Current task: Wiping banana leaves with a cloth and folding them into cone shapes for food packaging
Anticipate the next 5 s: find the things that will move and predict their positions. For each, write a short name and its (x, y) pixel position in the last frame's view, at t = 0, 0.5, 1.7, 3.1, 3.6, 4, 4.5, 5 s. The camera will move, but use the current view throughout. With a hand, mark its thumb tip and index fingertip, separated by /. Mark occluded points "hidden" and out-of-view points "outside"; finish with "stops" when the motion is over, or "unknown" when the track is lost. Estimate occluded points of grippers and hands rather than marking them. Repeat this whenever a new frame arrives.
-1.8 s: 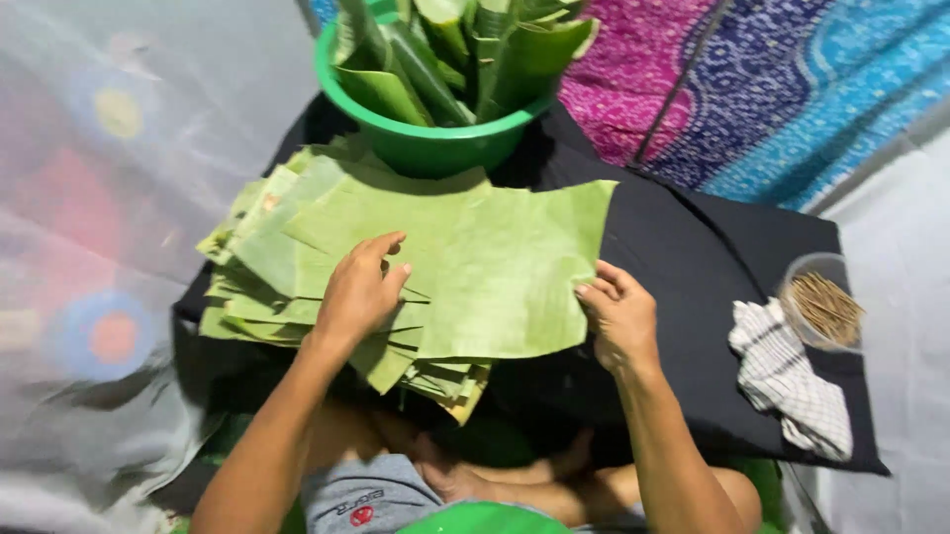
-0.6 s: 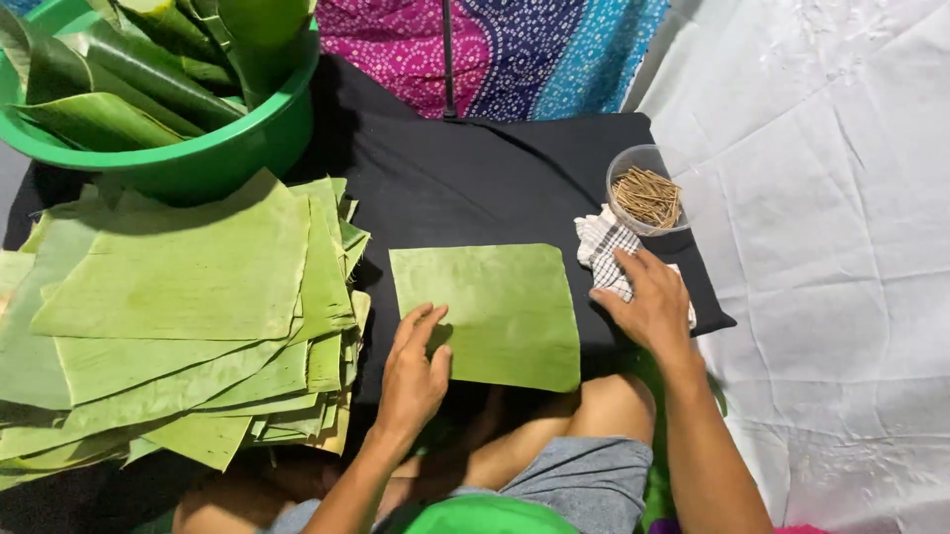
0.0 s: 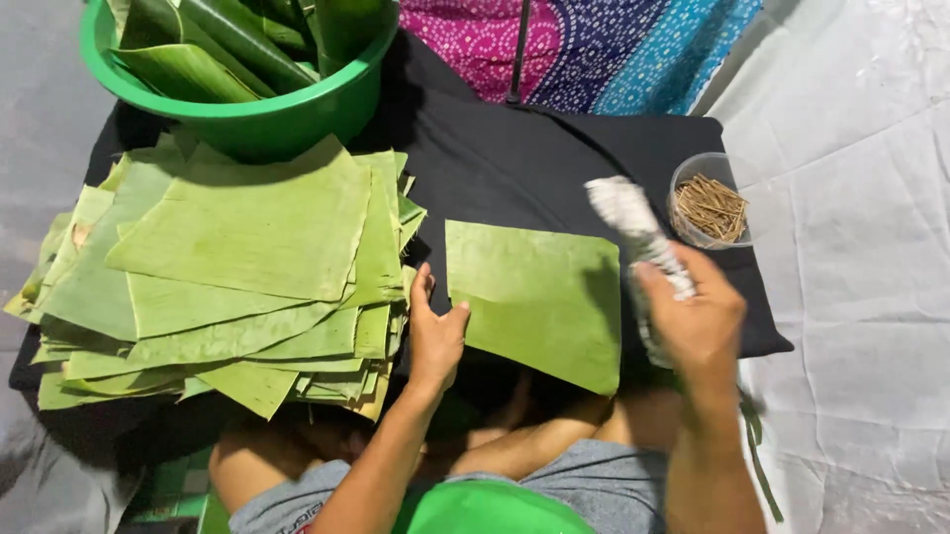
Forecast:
split banana leaf sheet: (534, 301) (550, 286) (537, 287) (564, 281) (539, 279) (537, 282) (545, 283) (548, 290)
white checkered cloth: (646, 252) (515, 290) (622, 253) (671, 267) (593, 271) (565, 261) (544, 257) (579, 218)
left hand: (465, 306)/(425, 265) (473, 294)/(469, 270) (467, 279)/(466, 265) (512, 314)/(531, 326) (514, 341)/(491, 300) stops
right hand: (635, 275)/(655, 254) (486, 311)/(484, 276) (602, 249)/(600, 233) (693, 252)/(693, 236) (601, 253)/(601, 240) (533, 286)/(532, 253) (518, 263)/(512, 257) (546, 217)/(546, 200)

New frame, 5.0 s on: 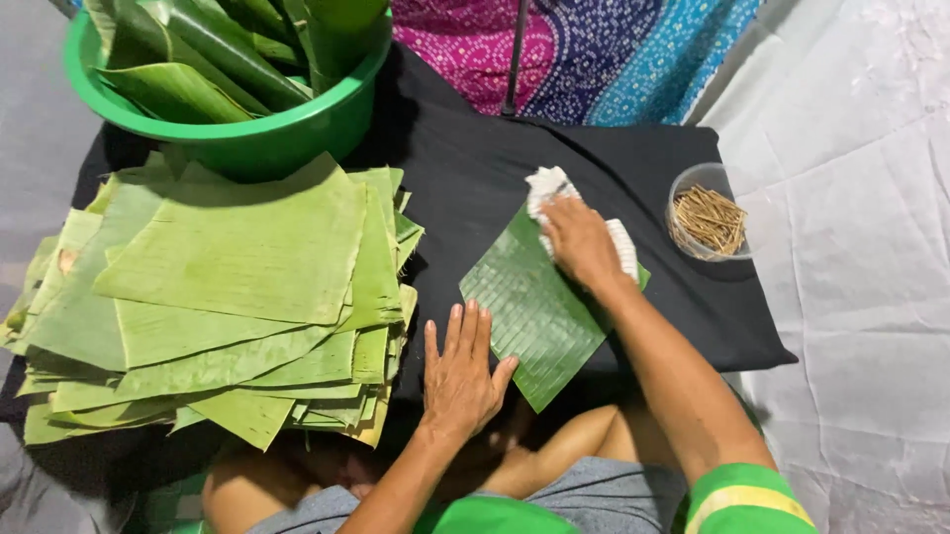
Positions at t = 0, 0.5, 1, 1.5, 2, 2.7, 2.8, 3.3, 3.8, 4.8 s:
split banana leaf sheet: (546, 300) (540, 295) (550, 277) (551, 280) (548, 291) (576, 232) (571, 247) (558, 295) (564, 281) (557, 315)
white checkered cloth: (576, 225) (559, 254) (544, 309) (571, 304) (632, 262) (708, 307) stops
left hand: (515, 357)/(484, 311) (513, 353)/(482, 308) (512, 352)/(481, 307) (510, 352)/(482, 308) (511, 398)/(497, 313) (481, 225)/(496, 204) (473, 208)/(487, 196) (477, 250)/(457, 217) (505, 330)/(492, 314) (475, 279)/(448, 266)
right hand: (543, 225)/(541, 208) (534, 265)/(528, 255) (510, 329)/(501, 309) (539, 312)/(531, 295) (632, 269)/(625, 257) (720, 296)/(688, 248) (713, 297)/(662, 258) (628, 307)/(634, 284) (599, 334)/(612, 306) (628, 339)/(630, 320)

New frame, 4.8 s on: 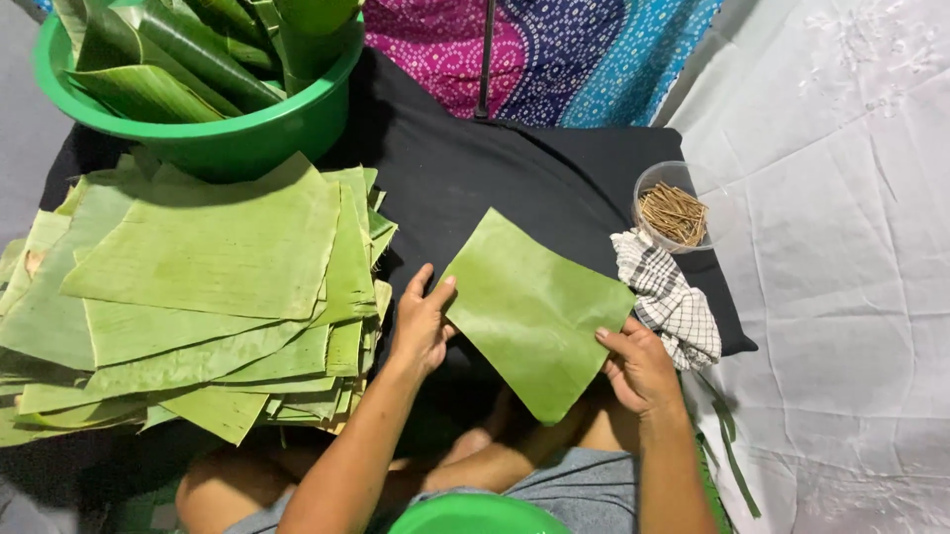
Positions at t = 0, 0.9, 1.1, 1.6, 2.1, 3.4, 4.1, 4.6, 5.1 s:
left hand: (452, 278)/(426, 267) (465, 291)/(452, 272) (449, 294)/(436, 273) (453, 304)/(432, 278) (453, 305)/(433, 280) (511, 281)/(501, 238) (518, 249)/(539, 248) (510, 257)/(521, 263) (508, 264)/(526, 254)
right hand: (602, 333)/(603, 315) (593, 354)/(609, 307) (608, 343)/(632, 302) (602, 325)/(603, 296) (590, 313)/(587, 297) (588, 323)/(560, 293) (602, 318)/(577, 295) (602, 312)/(585, 300) (590, 319)/(588, 286)

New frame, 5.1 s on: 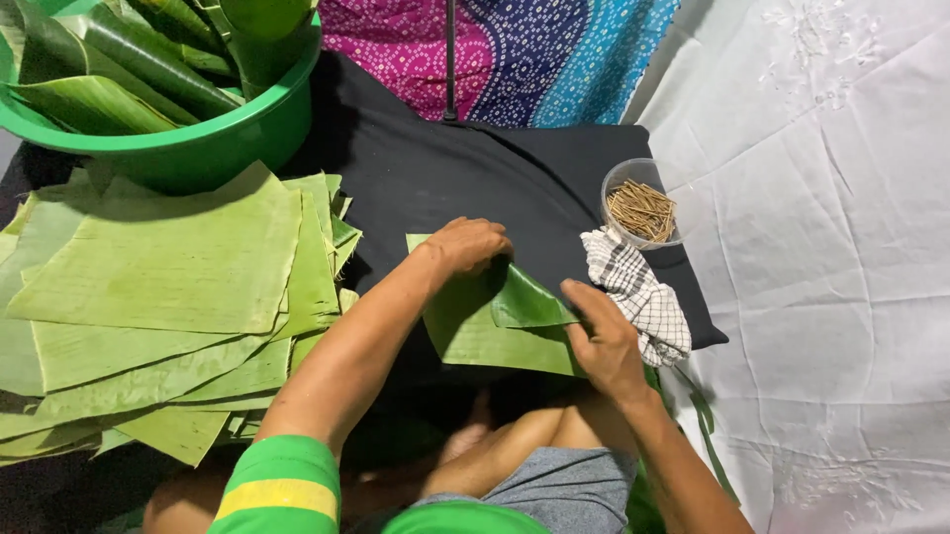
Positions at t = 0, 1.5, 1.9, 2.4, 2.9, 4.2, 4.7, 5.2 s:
split banana leaf sheet: (508, 311) (502, 324) (504, 258) (509, 263) (495, 254) (476, 298) (486, 300) (487, 298)
left hand: (485, 265)/(502, 254) (468, 323)/(479, 290) (488, 265)/(481, 230) (502, 290)/(466, 241) (492, 287)/(450, 245) (450, 318)/(435, 308) (471, 335)/(452, 315) (459, 351)/(468, 338)
right hand: (566, 318)/(562, 285) (591, 303)/(570, 300) (592, 321)/(607, 294) (529, 298)/(540, 274) (503, 339)/(516, 284) (556, 332)/(548, 299) (613, 325)/(575, 288) (546, 331)/(539, 304)

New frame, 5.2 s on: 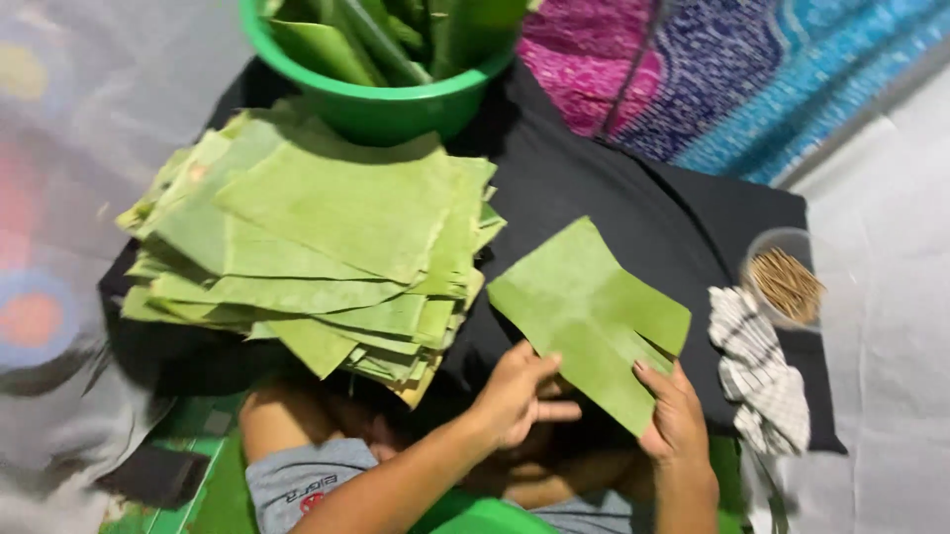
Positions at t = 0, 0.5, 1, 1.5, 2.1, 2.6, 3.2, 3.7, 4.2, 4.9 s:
split banana leaf sheet: (594, 319) (614, 314) (614, 324) (624, 313) (478, 260) hidden hidden hidden hidden hidden
pale banana leaf sheet: (349, 200) (349, 200) (349, 200) (338, 171) (343, 181) (348, 190) (389, 206) (395, 210) (493, 272) (623, 320)
bunch of flat banana leaves: (319, 245) (319, 245) (328, 244) (313, 216) (291, 169) (306, 233) (335, 245) stops
left hand: (557, 359)/(565, 350) (391, 355)/(425, 238) (387, 330)/(431, 244) (338, 253)/(356, 174) (289, 189)/(290, 112) (357, 257)/(396, 208) (300, 190)/(266, 162) (292, 197)/(273, 159) (380, 272)/(380, 222) (550, 309)/(555, 282)
right hand: (641, 372)/(641, 343) (659, 373)/(657, 338) (656, 381)/(657, 348) (669, 373)/(671, 339) (537, 297)/(539, 270) (465, 266)/(467, 250) (537, 298)/(537, 280) (546, 310)/(544, 293) (562, 293)/(564, 286) (681, 346)/(685, 336)

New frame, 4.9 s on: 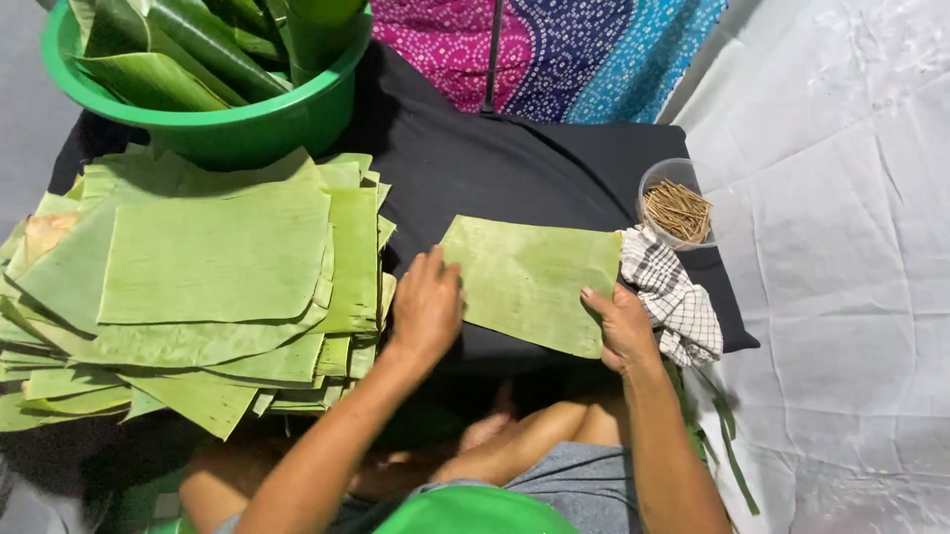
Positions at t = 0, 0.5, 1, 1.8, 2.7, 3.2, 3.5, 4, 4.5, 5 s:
pale banana leaf sheet: (531, 283) (511, 284) (513, 283) (507, 293) (511, 293) (518, 294) stops
left hand: (457, 294)/(454, 266) (540, 321)/(524, 289) (529, 266)/(522, 242) (524, 259)/(528, 216) (496, 258)/(522, 243) (521, 262)/(535, 241) (531, 265)/(541, 238) (502, 243)/(516, 232) (500, 252)/(514, 243) (495, 258)/(515, 242)
right hand: (587, 293)/(589, 282) (589, 282)/(593, 262) (580, 281)/(592, 250) (567, 309)/(548, 294) (576, 310)/(567, 272) (594, 302)/(564, 285) (599, 311)/(569, 281) (586, 297)/(564, 288) (568, 324)/(621, 296) (556, 303)/(566, 324)

